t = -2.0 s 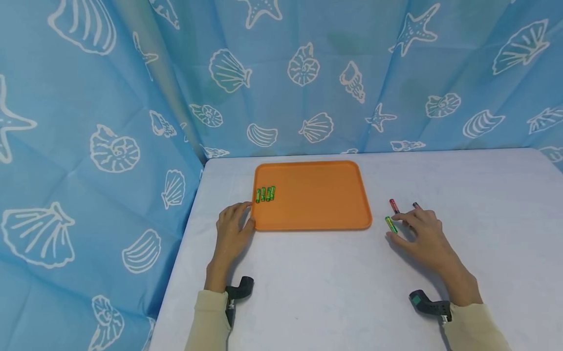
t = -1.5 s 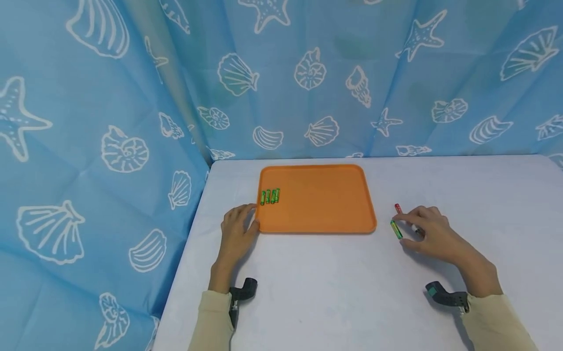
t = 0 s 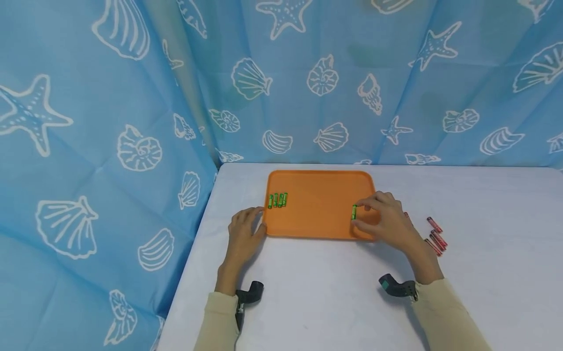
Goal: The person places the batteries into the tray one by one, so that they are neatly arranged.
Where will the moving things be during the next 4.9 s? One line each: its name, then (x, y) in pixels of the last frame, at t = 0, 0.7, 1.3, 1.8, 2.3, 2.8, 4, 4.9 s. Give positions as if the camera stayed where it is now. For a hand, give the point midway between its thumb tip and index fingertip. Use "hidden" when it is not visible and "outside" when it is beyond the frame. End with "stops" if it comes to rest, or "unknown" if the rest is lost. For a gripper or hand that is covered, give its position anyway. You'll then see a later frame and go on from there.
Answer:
green battery: (354, 213) (326, 203) (317, 199) (301, 199) (292, 198) stops
right hand: (356, 214) (329, 204) (319, 200) (304, 200) (295, 198) (293, 199) (346, 210) (402, 213)

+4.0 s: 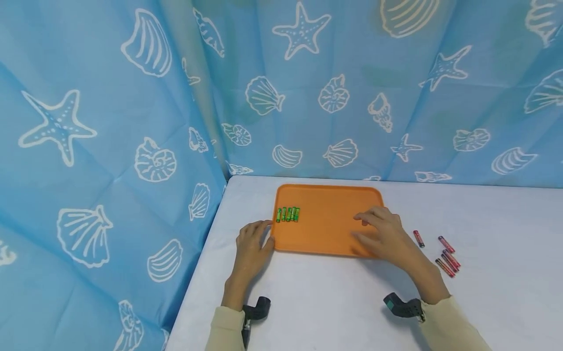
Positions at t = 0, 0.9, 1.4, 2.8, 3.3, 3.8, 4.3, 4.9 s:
red battery: (419, 238) (419, 238) (419, 239) (407, 229) (386, 224) (361, 220) (340, 218) (321, 215)
right hand: (355, 227) (413, 231) (419, 237) (406, 231) (386, 226) (362, 222) (342, 220) (324, 217)

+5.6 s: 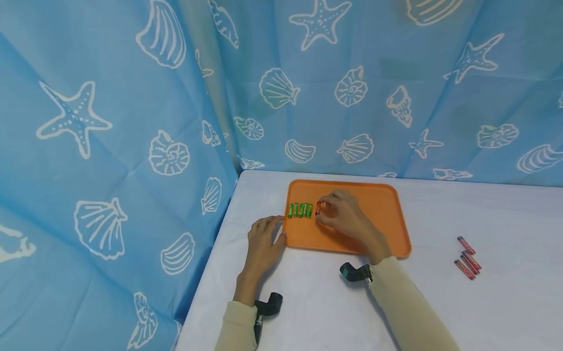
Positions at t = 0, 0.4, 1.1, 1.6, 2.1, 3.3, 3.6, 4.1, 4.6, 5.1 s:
red battery: (464, 270) (464, 270) (464, 270) (464, 270) hidden (464, 268) (458, 269) (454, 273) (445, 271) (450, 271)
right hand: (320, 210) (319, 211) (324, 210) (357, 221) (401, 242) (463, 269) (462, 268) (459, 271) (448, 270) (448, 271)

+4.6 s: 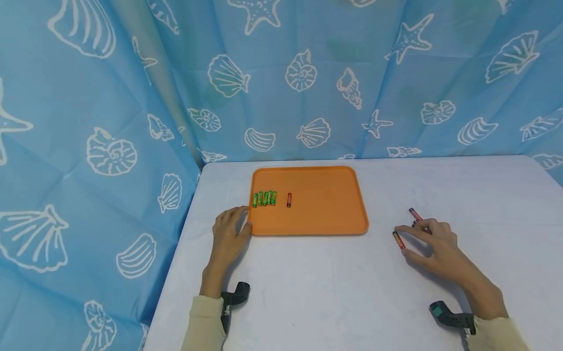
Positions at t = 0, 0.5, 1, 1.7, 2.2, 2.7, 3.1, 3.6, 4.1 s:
red battery: (398, 240) (402, 240) (383, 229) (348, 213) (323, 207) (310, 204) (301, 201) (293, 200) (288, 199)
right hand: (401, 239) (402, 240) (385, 231) (349, 214) (325, 209) (311, 205) (302, 203) (294, 201) (290, 199)

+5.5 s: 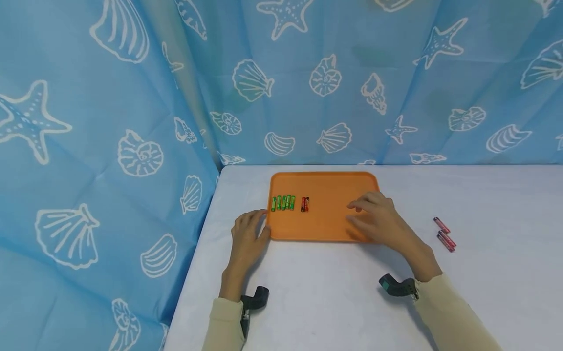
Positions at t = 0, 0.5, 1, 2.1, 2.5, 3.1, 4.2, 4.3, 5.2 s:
red battery: (445, 243) (445, 243) (445, 243) (445, 243) (444, 242) (450, 246) (445, 244) (444, 243) (409, 218)
right hand: (351, 214) (394, 230) (429, 238) (446, 246) (447, 246) (445, 245) (446, 246) (445, 245) (407, 223)

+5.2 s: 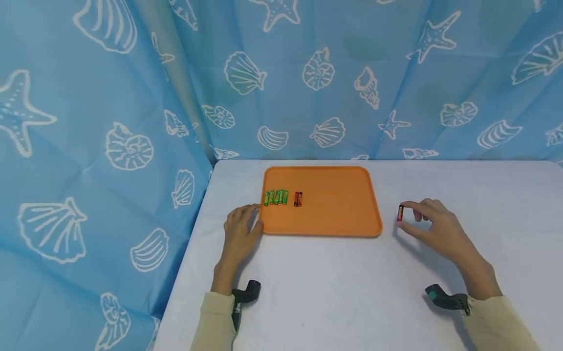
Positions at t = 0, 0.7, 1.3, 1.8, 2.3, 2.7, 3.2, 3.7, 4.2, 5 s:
red battery: (400, 213) (351, 207) (323, 201) (311, 199) (306, 199) stops
right hand: (398, 217) (351, 209) (324, 203) (313, 201) (307, 201) (303, 202) (308, 199) (336, 207) (390, 224) (443, 232)

